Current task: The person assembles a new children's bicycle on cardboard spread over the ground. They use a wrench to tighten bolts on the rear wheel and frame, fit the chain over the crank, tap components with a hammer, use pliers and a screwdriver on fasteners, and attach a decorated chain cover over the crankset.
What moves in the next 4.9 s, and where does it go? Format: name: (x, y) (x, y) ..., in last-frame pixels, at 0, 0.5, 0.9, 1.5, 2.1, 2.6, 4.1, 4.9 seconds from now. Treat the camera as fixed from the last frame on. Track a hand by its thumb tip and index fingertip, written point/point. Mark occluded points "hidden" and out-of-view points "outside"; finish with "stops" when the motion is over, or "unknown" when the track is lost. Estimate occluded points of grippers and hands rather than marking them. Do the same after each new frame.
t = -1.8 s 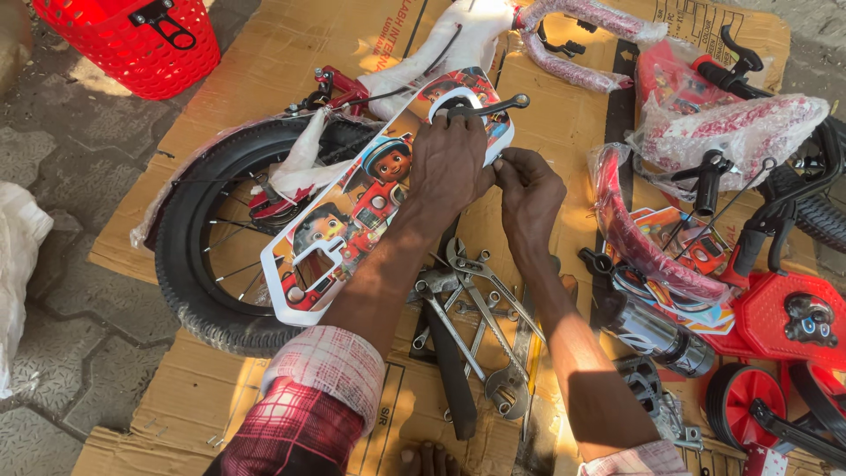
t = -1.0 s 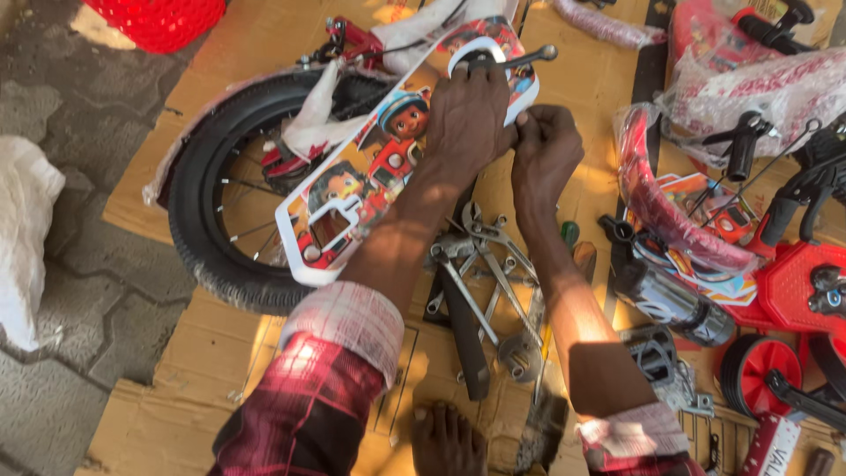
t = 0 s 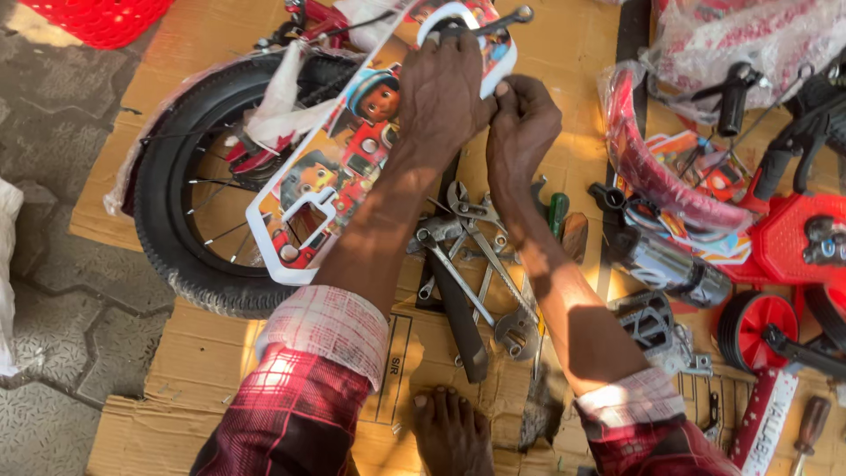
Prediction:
yellow screwdriver with green handle: (547, 264) (547, 264) (547, 264) hidden hidden hidden (592, 161) (576, 163)
right hand: (502, 83)/(501, 83) (506, 85)/(498, 77) (505, 83)/(498, 76) (504, 87)/(501, 85) (502, 85)/(505, 87) (500, 87)/(500, 91) (617, 227)/(620, 205) (607, 221)/(609, 185)

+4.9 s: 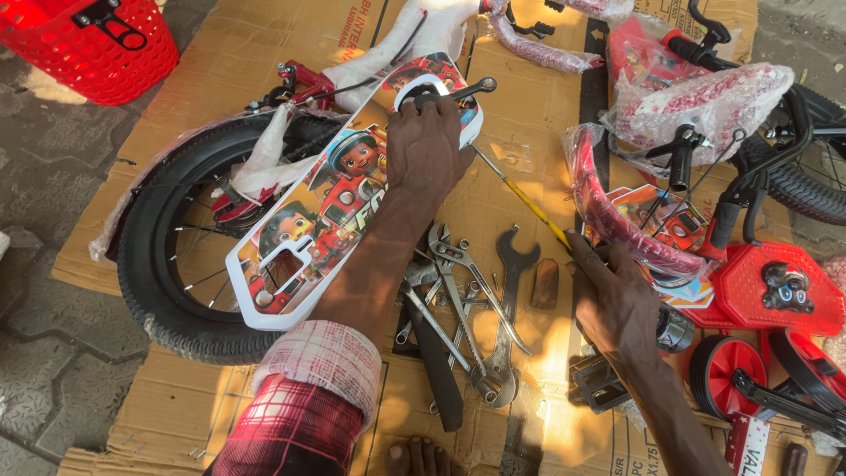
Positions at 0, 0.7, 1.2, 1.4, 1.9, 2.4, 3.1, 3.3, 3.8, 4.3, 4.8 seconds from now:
yellow screwdriver with green handle: (539, 214) (543, 203) (499, 279) stops
left hand: (471, 151)/(440, 113) (469, 158)/(440, 114) (468, 156)/(442, 117) (469, 156)/(440, 120) (459, 161)/(441, 120) (459, 157)/(447, 137) (455, 161)/(440, 133) (456, 163)/(440, 132) (459, 162)/(441, 129) (455, 160)/(435, 124) (435, 155)/(439, 125)
right hand: (574, 267)/(573, 234) (583, 248)/(581, 226) (503, 165)/(500, 157) (476, 148)/(477, 144) (472, 145)/(473, 130) (481, 142)/(478, 129) (472, 148)/(469, 139) (475, 150)/(472, 140) (475, 144)/(469, 136) (474, 145)/(468, 138) (470, 142)/(462, 131)

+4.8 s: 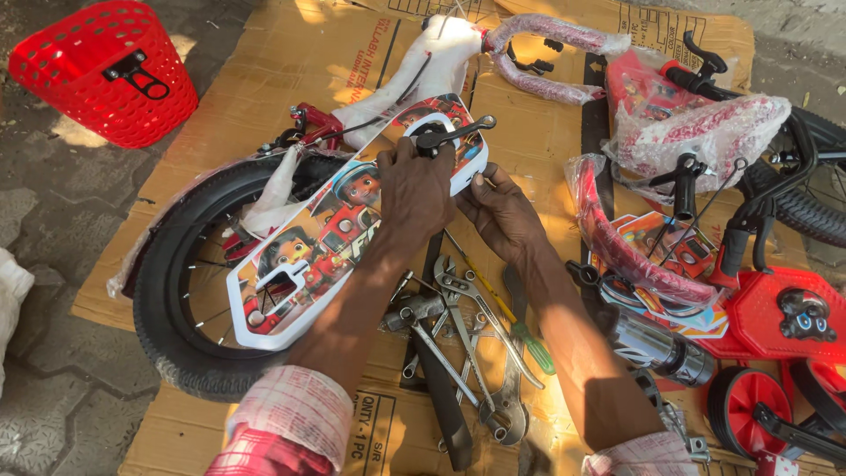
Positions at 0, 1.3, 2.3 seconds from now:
white cartoon-printed chain cover: (349, 219) (318, 253) (321, 262)
children's bicycle frame with rear wheel: (297, 182) (278, 216) (283, 214)
left hand: (440, 189)/(443, 161) (436, 249)/(432, 203) (442, 237)/(436, 204)
right hand: (474, 177)/(466, 166) (468, 224)/(466, 219) (470, 239)/(470, 226)

